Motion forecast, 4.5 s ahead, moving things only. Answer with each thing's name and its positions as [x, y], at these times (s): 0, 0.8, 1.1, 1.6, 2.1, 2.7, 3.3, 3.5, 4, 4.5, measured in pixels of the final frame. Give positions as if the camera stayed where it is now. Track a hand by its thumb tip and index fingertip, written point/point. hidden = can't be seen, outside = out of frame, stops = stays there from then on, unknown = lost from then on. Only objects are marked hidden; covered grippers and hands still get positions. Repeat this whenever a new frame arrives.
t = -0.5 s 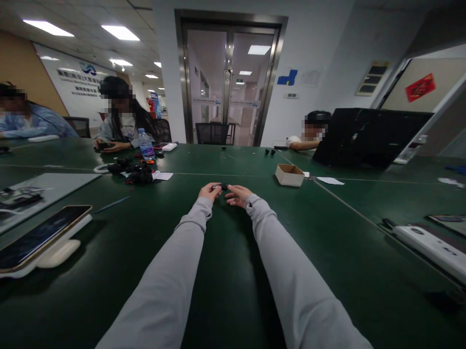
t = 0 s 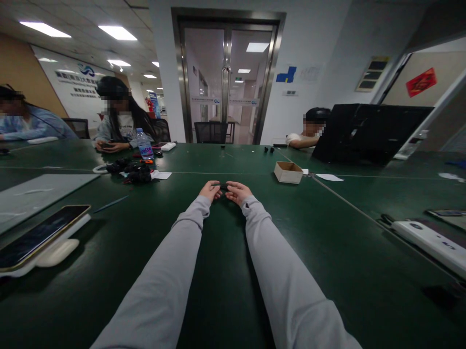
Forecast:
left hand: [222, 186]/[220, 184] [218, 182]/[216, 189] [218, 182]/[217, 190] [217, 180]/[216, 191] [216, 180]/[217, 193] [214, 179]/[216, 190] [219, 185]/[217, 181] stops

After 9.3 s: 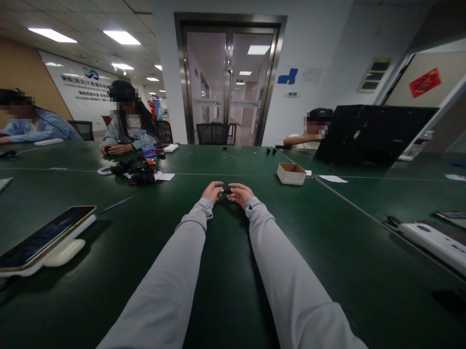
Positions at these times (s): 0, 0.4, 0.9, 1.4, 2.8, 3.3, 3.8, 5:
small black gadget with metal ring: [226, 190] [225, 191] [226, 190] [223, 189] hidden hidden hidden [20, 300]
small black gadget with metal ring: [447, 301] [447, 301] [447, 301] [447, 301] hidden [271, 208] [232, 191] [225, 190]

